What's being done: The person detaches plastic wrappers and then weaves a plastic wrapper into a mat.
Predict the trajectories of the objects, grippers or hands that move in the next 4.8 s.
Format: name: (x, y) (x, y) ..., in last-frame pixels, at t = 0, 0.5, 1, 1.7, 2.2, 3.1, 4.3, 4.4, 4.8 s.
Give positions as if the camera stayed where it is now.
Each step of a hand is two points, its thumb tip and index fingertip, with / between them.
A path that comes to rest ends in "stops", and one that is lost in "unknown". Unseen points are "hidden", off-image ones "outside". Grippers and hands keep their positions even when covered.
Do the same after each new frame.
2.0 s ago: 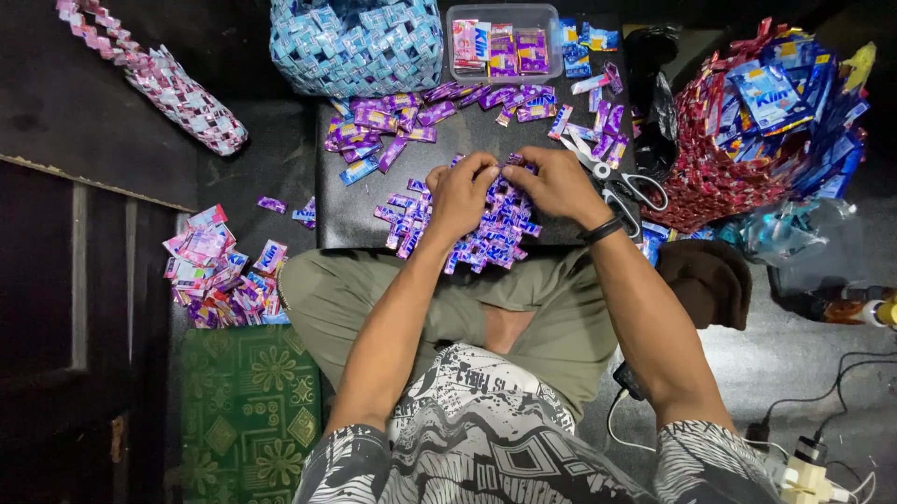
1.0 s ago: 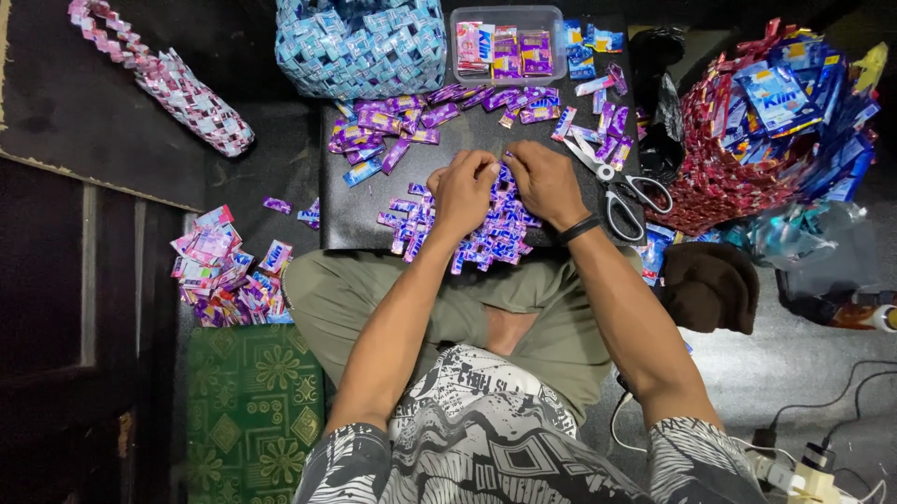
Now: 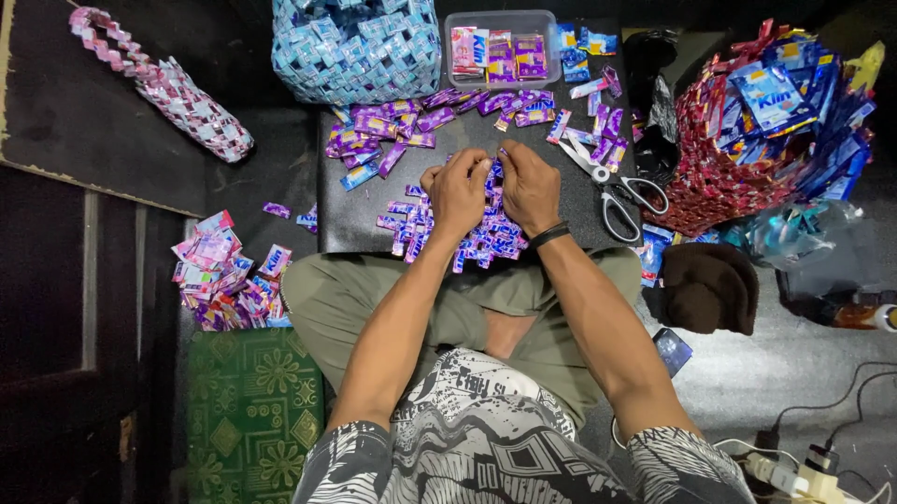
purple woven wrapper mat: (462, 224) (467, 218) (472, 218) (472, 216) (472, 215) (470, 207) (472, 188) stops
left hand: (488, 163)/(489, 161) (492, 165)/(492, 164) (495, 168)/(492, 168) (495, 179)/(493, 168) (500, 165)/(501, 165) (471, 172)/(472, 160) (479, 227)/(470, 187) (480, 227)/(471, 186) (481, 232)/(464, 191)
right hand: (502, 153)/(498, 152) (500, 149)/(502, 150) (499, 142)/(503, 150) (501, 141)/(501, 147) (517, 155)/(515, 144) (519, 134)/(521, 113) (497, 229)/(497, 190) stops

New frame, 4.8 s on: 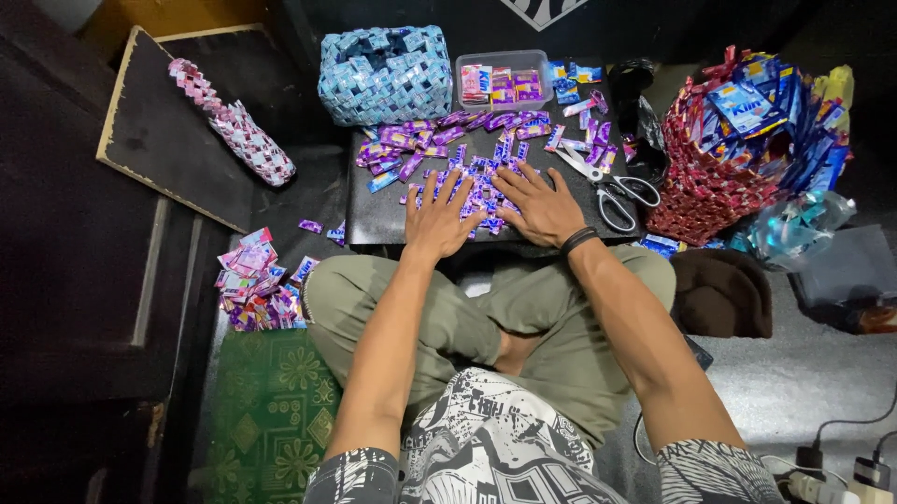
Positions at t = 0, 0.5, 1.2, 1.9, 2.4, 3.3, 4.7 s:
left hand: (484, 213)/(468, 181) (482, 210)/(464, 179) (415, 185)/(421, 195) (402, 187)/(412, 202) (401, 191)/(386, 170) (409, 189)/(411, 188) (408, 185)/(411, 182)
right hand: (498, 212)/(494, 180) (558, 161)/(554, 152) (547, 171)/(546, 170) (555, 164)/(552, 157) (563, 155)/(554, 157) (552, 164)/(549, 159) (543, 110)/(544, 105)

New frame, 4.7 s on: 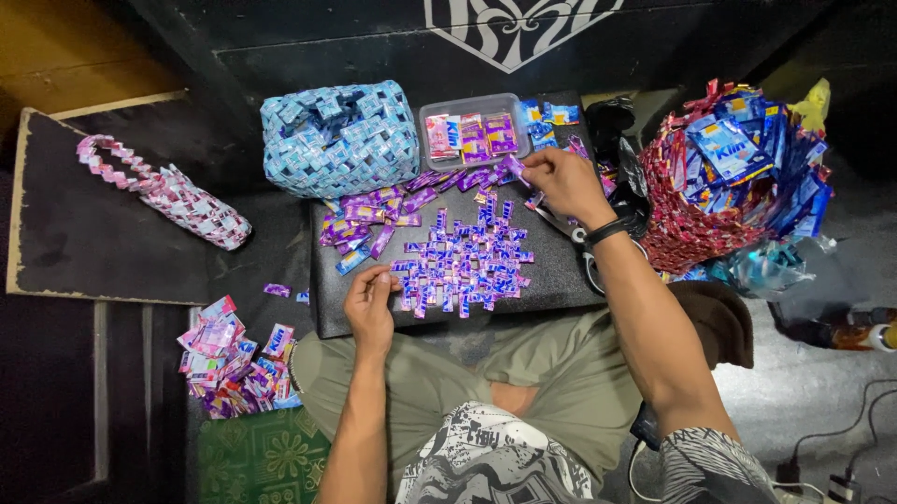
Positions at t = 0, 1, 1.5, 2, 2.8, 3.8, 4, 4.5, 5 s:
folded purple wrapper strip: (516, 171) (494, 168) (498, 174) (510, 167) stops
left hand: (384, 274)/(387, 268) (388, 276)/(390, 269) (389, 277)/(392, 269) (470, 243)/(467, 227) (480, 271)/(471, 253) (479, 273)/(476, 264) stops
right hand: (524, 176)/(523, 167) (501, 172)/(499, 175) (500, 163)/(495, 172) (515, 218)/(518, 209) (531, 244)/(538, 238) (502, 270)/(497, 257) (502, 271)/(501, 258) (502, 275)/(500, 265) (526, 267)/(524, 259)

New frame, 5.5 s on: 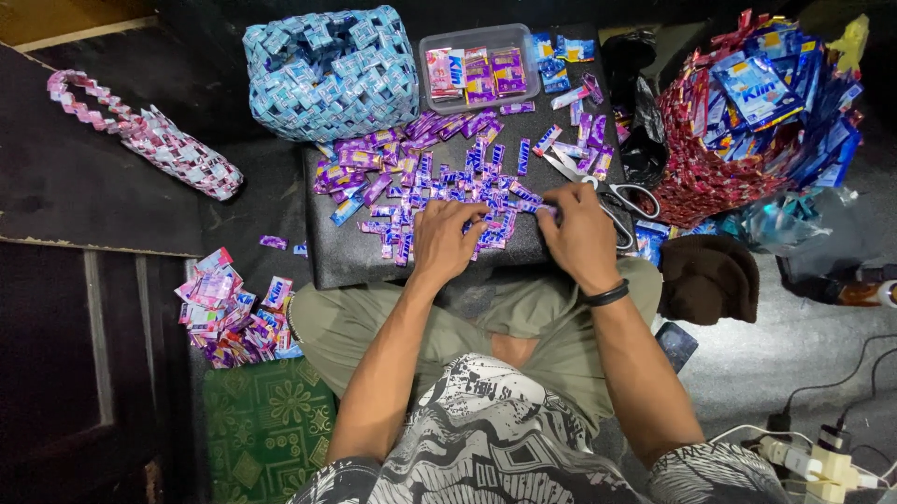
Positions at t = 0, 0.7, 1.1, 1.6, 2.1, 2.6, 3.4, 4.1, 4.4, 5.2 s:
folded purple wrapper strip: (540, 209) (551, 193) (538, 198) (554, 194) (565, 186) stops
left hand: (482, 228)/(488, 213) (475, 216)/(478, 212) (467, 212)/(469, 207) (479, 223)/(480, 211) (466, 226)/(476, 211) (470, 230)/(481, 214) stops
right hand: (540, 214)/(545, 200) (550, 207)/(557, 207) (531, 202)/(542, 181) (546, 202)/(563, 187) (490, 253)/(498, 239) (497, 255)/(503, 247) (507, 255)/(507, 255) (489, 265)/(490, 227) (486, 273)/(489, 234) (500, 269)/(501, 267)

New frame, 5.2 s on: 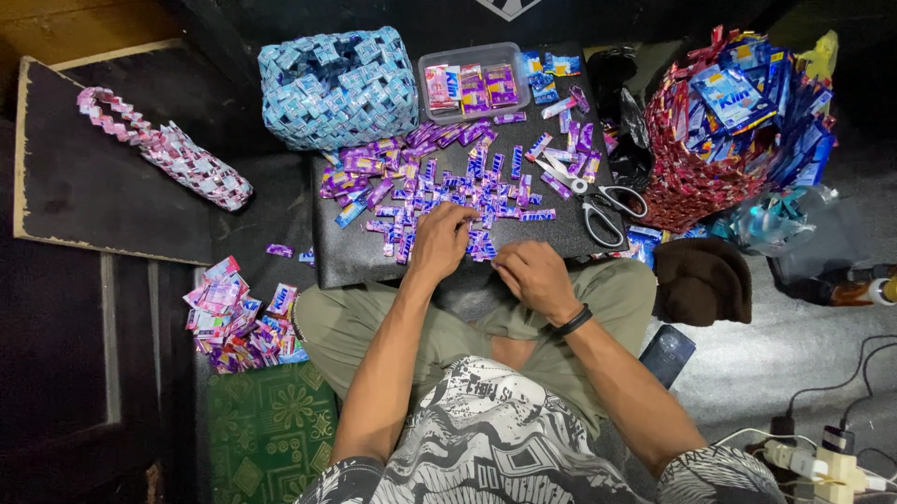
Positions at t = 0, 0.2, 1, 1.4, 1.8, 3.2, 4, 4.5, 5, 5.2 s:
purple Klin wrapper strip: (537, 214) (537, 214) (537, 214) (537, 214) (537, 214) (515, 208) (481, 212) (485, 212) stops
purple Klin wrapper strip: (488, 252) (499, 245) (490, 244) (508, 242) hidden hidden hidden hidden hidden hidden
right hand: (496, 263)/(497, 261) (511, 255)/(513, 253) (498, 252)/(498, 241) (525, 250)/(522, 243) (564, 198)/(564, 192) (506, 211)/(515, 202) (485, 221)/(490, 212) (488, 214)/(505, 216) (497, 215)/(506, 221) (497, 215)/(506, 220)

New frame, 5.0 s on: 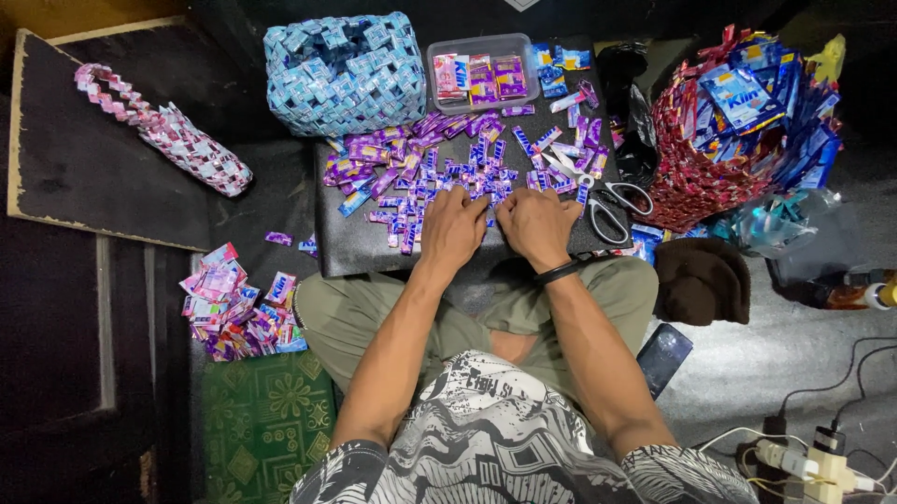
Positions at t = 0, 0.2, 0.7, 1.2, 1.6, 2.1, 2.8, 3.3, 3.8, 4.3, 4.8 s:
purple woven wrapper mat: (450, 195) (451, 196) (451, 200) (461, 209) (461, 211) (464, 213) (463, 213) (461, 216) (472, 206) (461, 202) (463, 204)
left hand: (482, 216)/(484, 206) (485, 216)/(487, 203) (491, 213)/(491, 204) (500, 216)/(496, 207) (504, 212)/(497, 204) (507, 204)/(499, 203) (503, 194)/(499, 201) (497, 197)/(495, 196) (501, 189)/(490, 178) (474, 161)/(477, 156) (476, 160)/(479, 155)
right hand: (503, 209)/(511, 215) (502, 208)/(512, 214) (509, 203)/(520, 208) (517, 190)/(518, 188) (518, 193)/(512, 188) (525, 202)/(516, 193) (522, 195)/(517, 185) (516, 190)/(515, 182) (500, 166)/(496, 159) stops

